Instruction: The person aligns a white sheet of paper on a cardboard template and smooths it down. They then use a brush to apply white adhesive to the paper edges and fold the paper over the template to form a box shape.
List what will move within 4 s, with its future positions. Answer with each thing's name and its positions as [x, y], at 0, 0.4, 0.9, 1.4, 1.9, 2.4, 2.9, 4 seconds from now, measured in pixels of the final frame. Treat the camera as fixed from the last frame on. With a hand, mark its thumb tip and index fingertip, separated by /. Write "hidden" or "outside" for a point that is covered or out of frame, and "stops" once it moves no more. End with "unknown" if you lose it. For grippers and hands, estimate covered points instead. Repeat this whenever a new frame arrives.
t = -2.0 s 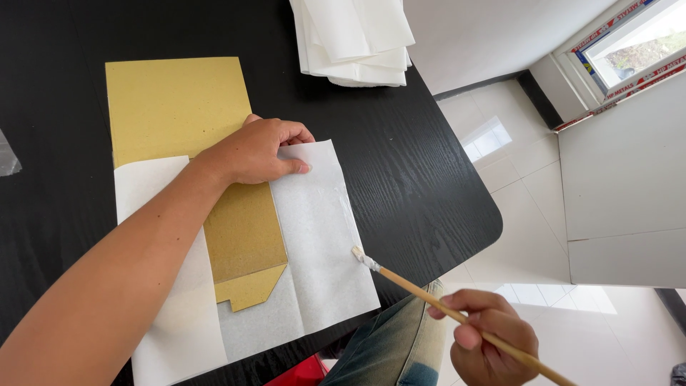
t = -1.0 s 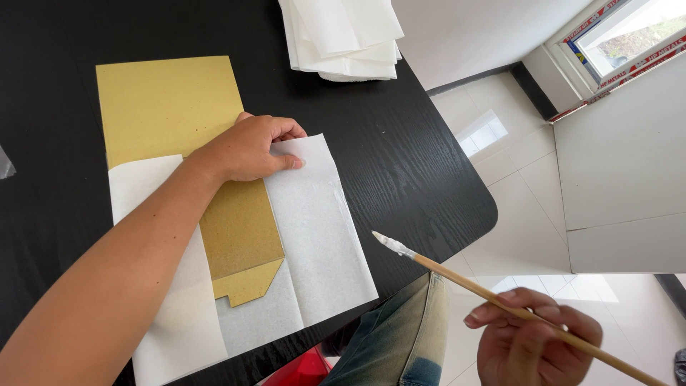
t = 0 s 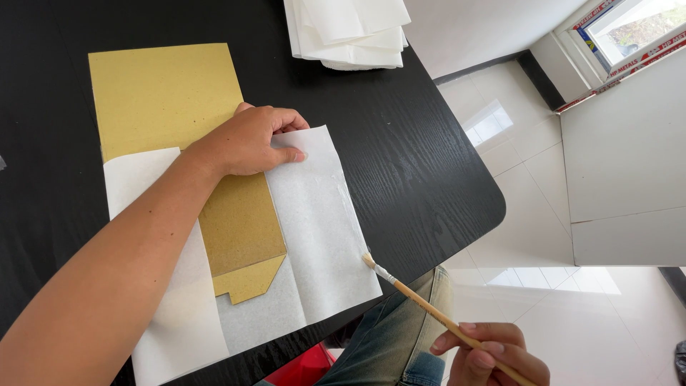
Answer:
wooden glue brush: [450, 325] [456, 326] [461, 347] [463, 346] [472, 348] [488, 347] [488, 340] [543, 270]
white paper sheet: [292, 250] [291, 247] [290, 248] [293, 244] [294, 243] [296, 246] [299, 246] [297, 220]
left hand: [303, 156]/[307, 144] [303, 157]/[307, 144] [303, 156]/[307, 143] [302, 156]/[307, 142] [303, 155]/[308, 141] [303, 155]/[308, 142] [303, 156]/[308, 142] [290, 26]/[299, 18]
right hand: [484, 350]/[486, 346] [520, 374]/[510, 368] [503, 372]/[501, 367] [490, 364]/[487, 358] [481, 353]/[476, 347] [483, 341]/[479, 335] [485, 338]/[479, 330] [630, 310]/[599, 292]

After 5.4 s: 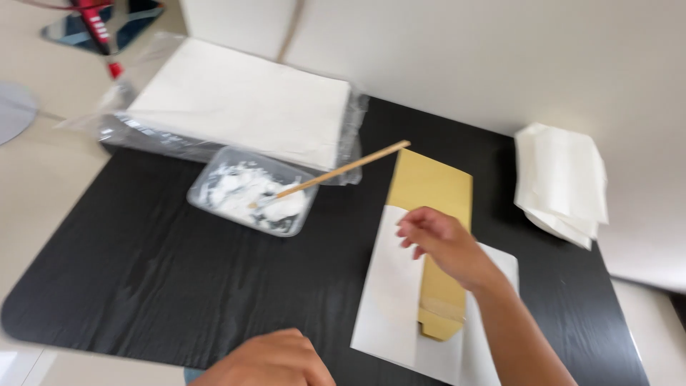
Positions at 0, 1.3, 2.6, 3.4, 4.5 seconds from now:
white paper sheet: [407, 295] [423, 328] [404, 298] [399, 295] [402, 289]
left hand: outside [412, 282]/[428, 239] [420, 265]/[419, 232] [420, 264]/[422, 227] [410, 257]/[433, 235]
right hand: [403, 227]/[400, 224] [566, 228]/[500, 258] [489, 269]/[491, 246] [431, 258]/[437, 231] outside/[365, 318]

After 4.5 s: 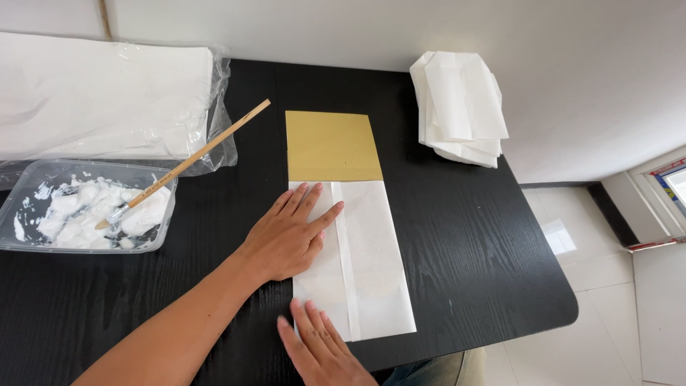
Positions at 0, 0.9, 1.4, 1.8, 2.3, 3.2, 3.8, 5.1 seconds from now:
white paper sheet: [346, 261] [335, 253] [328, 250] [334, 249] [334, 251] [332, 233] [329, 233] [329, 216]
yellow cardboard template: [334, 166] [325, 159] [321, 157] [321, 156] [317, 143] stops
left hand: [321, 233]/[340, 203] [330, 232]/[325, 197] [323, 221]/[323, 186] [321, 218]/[322, 186] [321, 226]/[323, 210] [362, 325]/[337, 238] [314, 253]/[321, 226] [326, 210]/[325, 213]
right hand: outside/[277, 319] [340, 224]/[329, 197] [330, 269]/[330, 221] outside/[309, 341] [377, 296]/[365, 260] [378, 273]/[355, 241] [346, 248]/[350, 216] [343, 208]/[338, 222]

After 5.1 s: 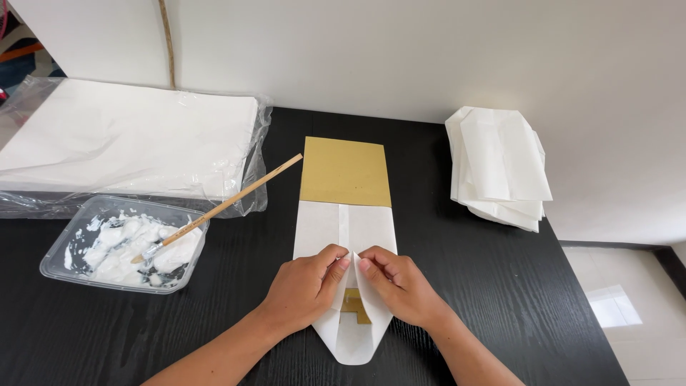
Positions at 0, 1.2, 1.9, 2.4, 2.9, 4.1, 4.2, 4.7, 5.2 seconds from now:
left hand: [345, 262]/[345, 264] [325, 277]/[327, 259] [298, 300]/[304, 295] [312, 284]/[311, 277] [311, 279]/[305, 273] [324, 281]/[337, 266] [326, 281]/[337, 263] [339, 289]/[343, 252] [339, 288]/[335, 261]
right hand: [362, 262]/[356, 276] [386, 275]/[385, 274] [396, 295]/[394, 294] [397, 285]/[393, 287] [395, 281]/[395, 285] [358, 284]/[347, 254] [357, 285]/[348, 252] [352, 284]/[344, 247] [350, 282]/[344, 248]

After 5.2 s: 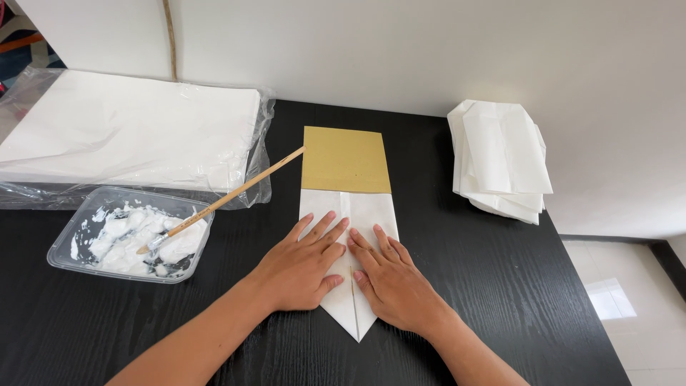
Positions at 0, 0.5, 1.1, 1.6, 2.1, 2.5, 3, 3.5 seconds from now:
left hand: [343, 279]/[339, 253] [346, 282]/[361, 232] [353, 329]/[352, 236] [363, 343]/[353, 234] [340, 265]/[323, 226] [337, 249]/[332, 253] [323, 260]/[320, 264] [335, 274]/[326, 280]
right hand: [355, 274]/[349, 240] [357, 276]/[354, 236] [345, 307]/[357, 257] [361, 325]/[366, 257] [370, 265]/[372, 236] [366, 251]/[364, 253] [378, 264]/[368, 261] [371, 268]/[372, 265]

